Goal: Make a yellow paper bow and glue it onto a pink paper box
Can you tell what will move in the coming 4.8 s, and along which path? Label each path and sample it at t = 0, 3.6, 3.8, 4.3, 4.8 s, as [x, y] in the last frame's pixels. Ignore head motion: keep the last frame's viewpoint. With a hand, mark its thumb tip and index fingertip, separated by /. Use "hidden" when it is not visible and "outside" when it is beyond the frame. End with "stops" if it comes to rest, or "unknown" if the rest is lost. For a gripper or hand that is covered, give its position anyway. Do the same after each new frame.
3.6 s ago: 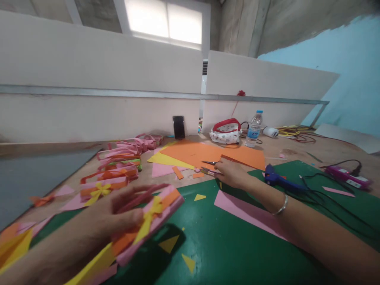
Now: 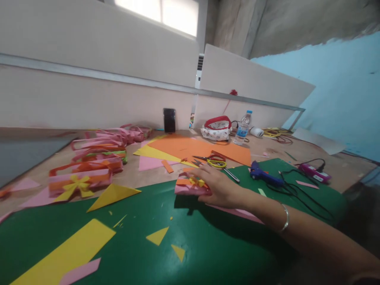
pink paper box with yellow bow: [192, 185] [180, 199] stops
blue hot glue gun: [264, 175] hidden [240, 239] [261, 205] [261, 205]
small yellow paper triangle: [158, 236] hidden hidden hidden [164, 188]

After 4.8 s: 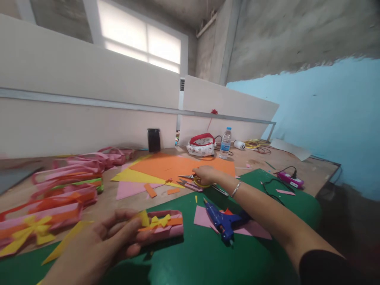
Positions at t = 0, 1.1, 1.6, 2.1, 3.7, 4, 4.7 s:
blue hot glue gun: [224, 221] [224, 221] [224, 221] [224, 221] [224, 221] [222, 221] [213, 271]
scissors with red and yellow handles: [197, 179] [180, 242] [181, 242] [184, 240] [221, 188] stops
small yellow paper triangle: [143, 218] [143, 220] [142, 221] hidden hidden [162, 235] [166, 242]
left hand: [149, 219]/[139, 221] [153, 223]/[151, 219] [153, 223]/[147, 220] unknown
right hand: [195, 179]/[195, 174] [177, 256]/[170, 232] [177, 257]/[177, 242] [183, 254]/[183, 239] [239, 216]/[226, 208] [240, 224]/[229, 221] outside/[218, 270]

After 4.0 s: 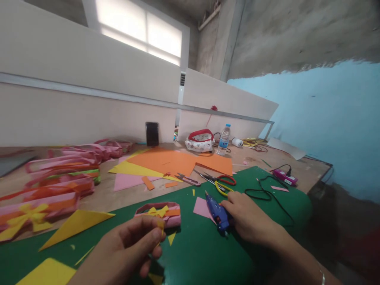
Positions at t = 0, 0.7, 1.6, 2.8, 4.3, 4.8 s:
pink paper box with yellow bow: [159, 215] [159, 215] [159, 215] [159, 215] [160, 221] [171, 215]
blue hot glue gun: [218, 214] [204, 260] [207, 258] [225, 198] stops
small yellow paper triangle: [160, 224] [164, 231] [166, 233] [149, 210] [173, 215] [182, 196]
left hand: [171, 229]/[166, 235] [172, 232]/[172, 239] [173, 233]/[171, 247] [154, 211]/[139, 195] [159, 217]/[165, 215] [177, 214]/[164, 225]
right hand: [235, 218]/[224, 214] [214, 271]/[213, 258] [212, 253]/[211, 256] [146, 215]/[152, 214] [177, 219]/[175, 211] [182, 194]/[184, 188]

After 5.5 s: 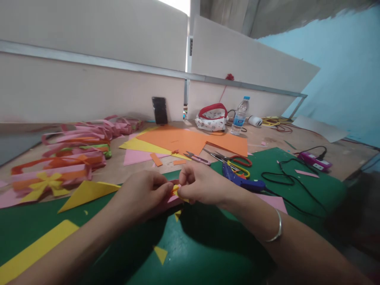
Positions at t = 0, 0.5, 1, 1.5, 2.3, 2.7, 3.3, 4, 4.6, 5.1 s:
pink paper box with yellow bow: [170, 196] [169, 200] [168, 203] [170, 202] [171, 202] [170, 203] [168, 205] [168, 206] [177, 196] [168, 202]
small yellow paper triangle: [180, 192] [178, 192] [175, 194] [176, 192] [177, 193] [176, 193] [177, 196] [177, 200] [176, 198] [172, 203]
left hand: [172, 184]/[165, 202] [173, 184]/[166, 202] [171, 185]/[166, 201] [170, 185]/[166, 202] [172, 184]/[167, 201] [172, 185]/[168, 201] [172, 184]/[163, 204] [179, 188]/[166, 210] [185, 205]/[174, 218] [165, 189]/[162, 197]
right hand: [183, 196]/[181, 189] [179, 197]/[180, 187] [179, 197]/[180, 186] [178, 196]/[181, 186] [180, 196]/[182, 189] [181, 199]/[181, 189] [179, 194]/[181, 189] [178, 194]/[179, 194] [191, 172]/[184, 173] [182, 191]/[176, 177]

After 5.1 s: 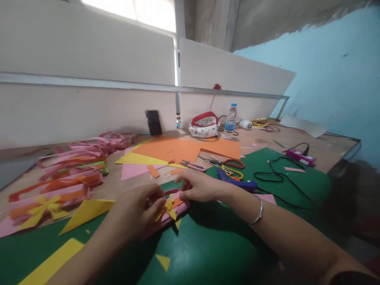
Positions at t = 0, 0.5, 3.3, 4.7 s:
pink paper box with yellow bow: [167, 211] [162, 200] [131, 191] [136, 183]
small pink thread snips: [192, 165] [192, 165] [186, 165] [152, 177]
small yellow paper triangle: [172, 211] [170, 212] [143, 178] [146, 172]
left hand: [164, 198]/[161, 207] [151, 182]/[144, 192] [144, 191]/[133, 183] [146, 186]/[137, 185]
right hand: [181, 199]/[174, 186] [180, 193]/[176, 179] [194, 174]/[192, 172] [162, 186]/[164, 176]

